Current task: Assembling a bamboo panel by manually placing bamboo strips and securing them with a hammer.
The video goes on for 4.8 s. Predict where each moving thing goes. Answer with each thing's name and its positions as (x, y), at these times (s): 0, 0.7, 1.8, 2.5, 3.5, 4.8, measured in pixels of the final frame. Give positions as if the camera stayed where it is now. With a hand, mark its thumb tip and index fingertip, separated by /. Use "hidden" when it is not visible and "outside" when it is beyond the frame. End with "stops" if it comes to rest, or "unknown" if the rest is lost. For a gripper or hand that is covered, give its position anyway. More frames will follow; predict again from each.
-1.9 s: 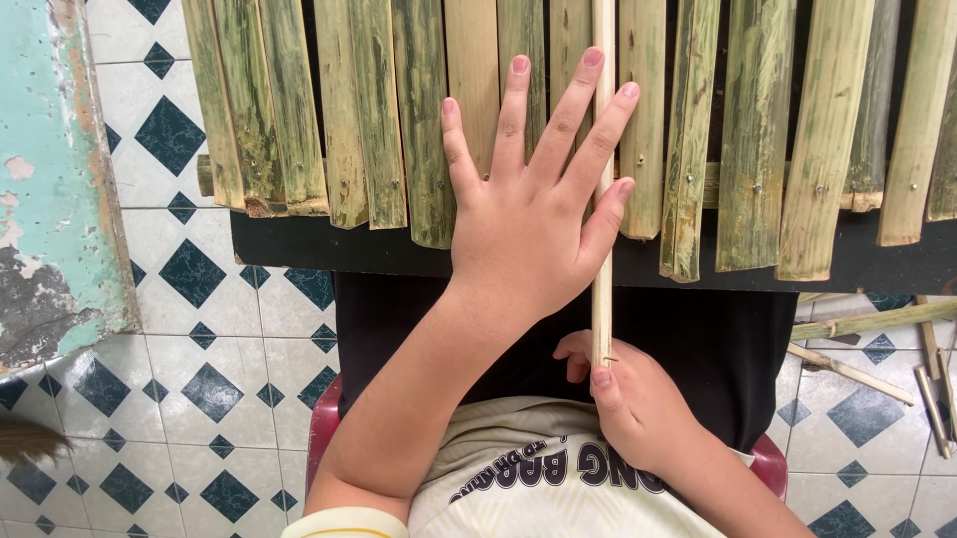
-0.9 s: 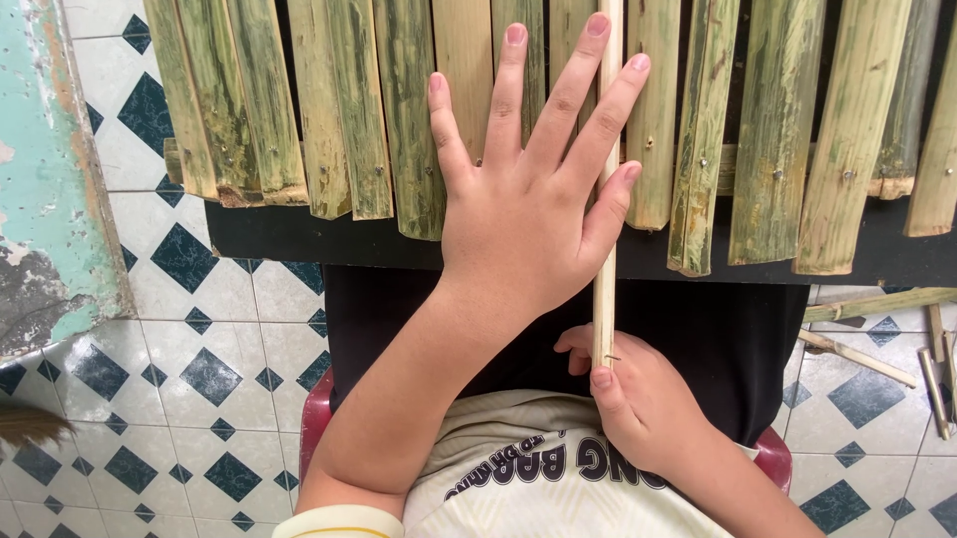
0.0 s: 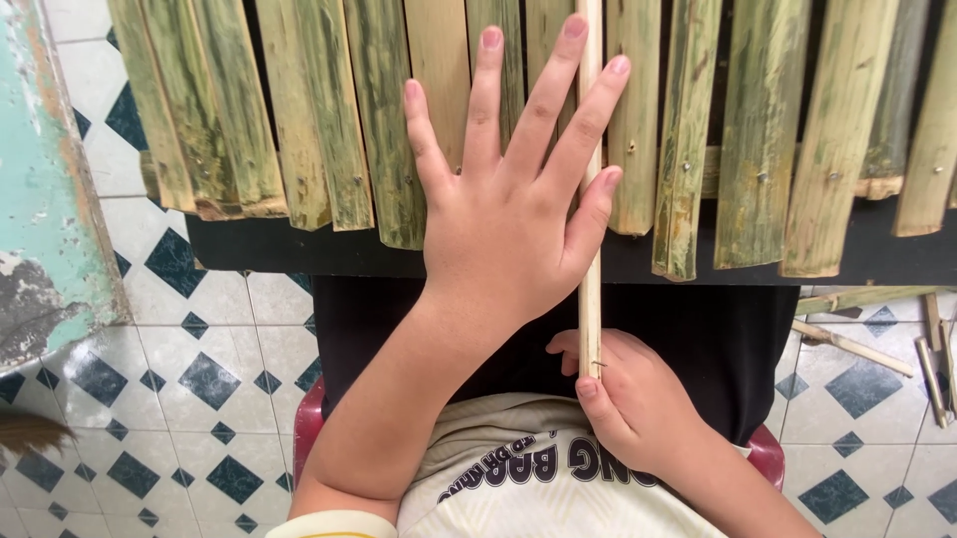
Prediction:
thin pale bamboo strip: (591, 42) outside outside outside outside outside
left hand: (615, 162)/(622, 61) (605, 204)/(626, 92) (621, 205)/(638, 82) (613, 207)/(653, 96) (617, 207)/(660, 95) (610, 202)/(660, 95)
right hand: (585, 376)/(551, 353) (586, 349)/(558, 353) (555, 360)/(545, 337) (539, 359)/(529, 336) (540, 344)/(519, 339) (536, 343)/(515, 339)

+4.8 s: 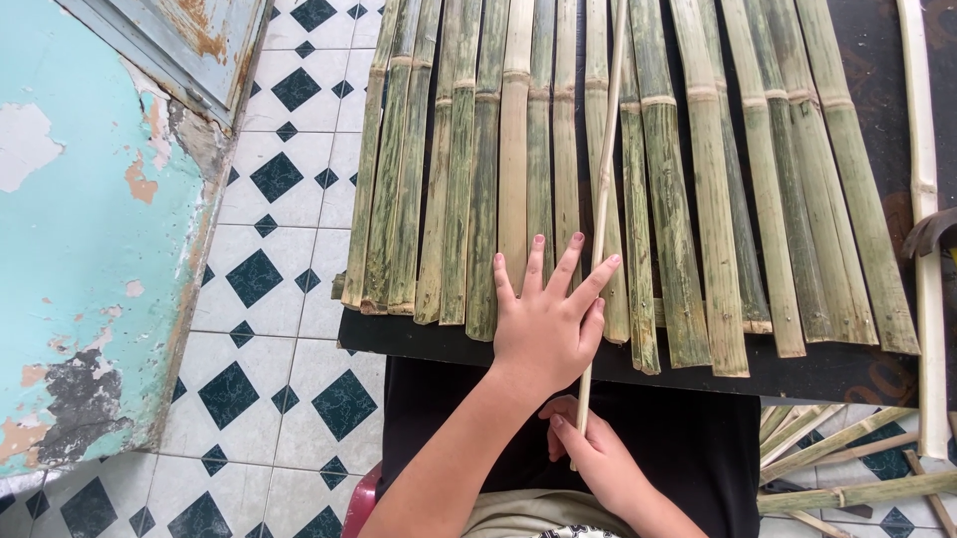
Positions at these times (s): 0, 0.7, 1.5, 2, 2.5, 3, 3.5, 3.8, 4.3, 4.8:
right hand: (556, 420)/(540, 424) (555, 416)/(537, 427) (555, 416)/(535, 427) (553, 414)/(537, 429) (553, 411)/(541, 437) (553, 411)/(541, 436) (554, 412)/(539, 433) (555, 413)/(540, 435) (554, 413)/(538, 432) (553, 411)/(554, 448)

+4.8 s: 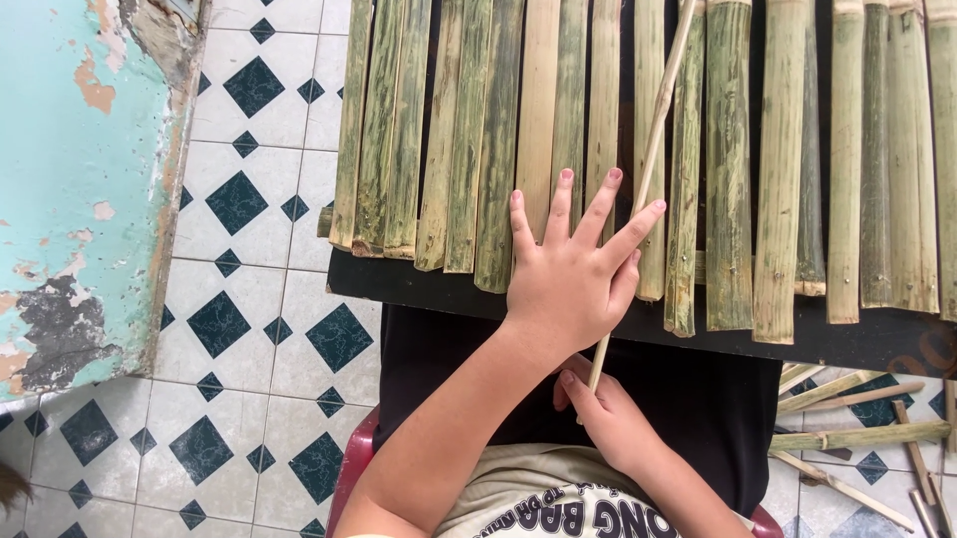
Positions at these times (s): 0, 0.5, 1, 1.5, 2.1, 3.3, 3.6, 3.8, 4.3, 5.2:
thin pale bamboo strip: (662, 105) (664, 102) (663, 112) (659, 134) (657, 146) (658, 137) (657, 135) (658, 134) (658, 136) (657, 160)

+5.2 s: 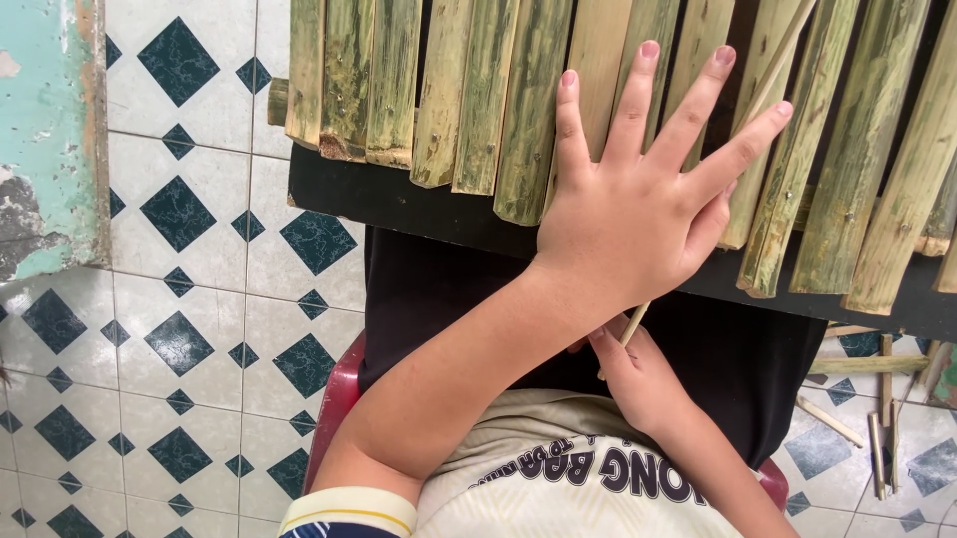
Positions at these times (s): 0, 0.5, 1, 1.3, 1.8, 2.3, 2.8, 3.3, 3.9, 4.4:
thin pale bamboo strip: (787, 42) (788, 40) (786, 43) (787, 44) (782, 54) (771, 76) (773, 86) (773, 90) outside outside
left hand: (724, 183)/(785, 109) (722, 182)/(788, 107) (722, 182)/(784, 108) (724, 183)/(786, 109) (721, 184)/(782, 109) (720, 176)/(775, 106) (721, 174)/(765, 109) (714, 172)/(769, 105) (723, 178)/(792, 98) (737, 209)/(801, 124)
right hand: (593, 321)/(572, 345) (594, 322)/(575, 347) (594, 323)/(573, 349) (594, 323)/(575, 348) (593, 322)/(575, 349) (590, 319)/(606, 355) (592, 321)/(613, 356) (589, 319)/(615, 352) (583, 320)/(582, 346) (583, 340)/(556, 352)

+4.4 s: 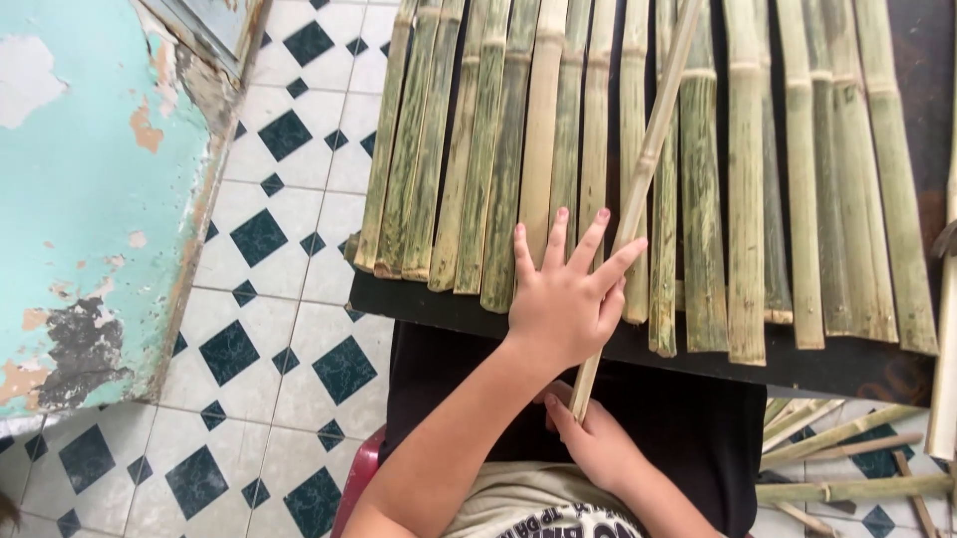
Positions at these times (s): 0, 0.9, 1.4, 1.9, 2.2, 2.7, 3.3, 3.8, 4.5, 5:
thin pale bamboo strip: (648, 158) (653, 164) (653, 166) (651, 165) (645, 165) (655, 160) (651, 159) (639, 162) (621, 157) (624, 175)
right hand: (549, 395)/(534, 415) (545, 409)/(545, 437) (543, 407)/(543, 436) (541, 406)/(531, 426) (536, 399)/(526, 418) (541, 391)/(540, 416) (542, 390)/(552, 423) (546, 409)/(541, 383) (611, 370)/(579, 363) (602, 380)/(569, 396)

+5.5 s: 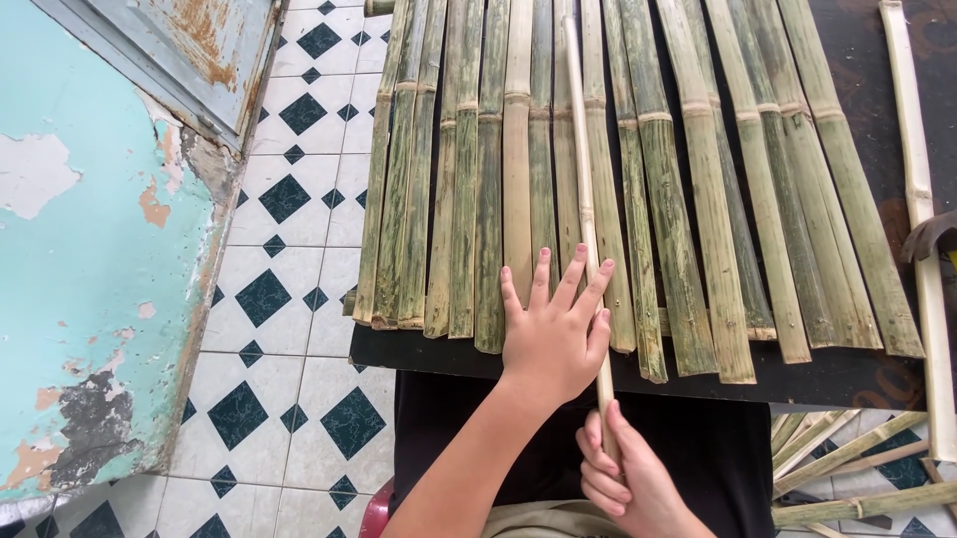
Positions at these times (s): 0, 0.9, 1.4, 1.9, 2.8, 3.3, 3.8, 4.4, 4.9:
right hand: (612, 402)/(594, 443) (591, 415)/(584, 448) (593, 411)/(585, 446) (591, 412)/(579, 445) (580, 408)/(565, 439) (574, 407)/(563, 439) (601, 399)/(584, 424) (598, 377)/(574, 415) (604, 423)/(583, 459)

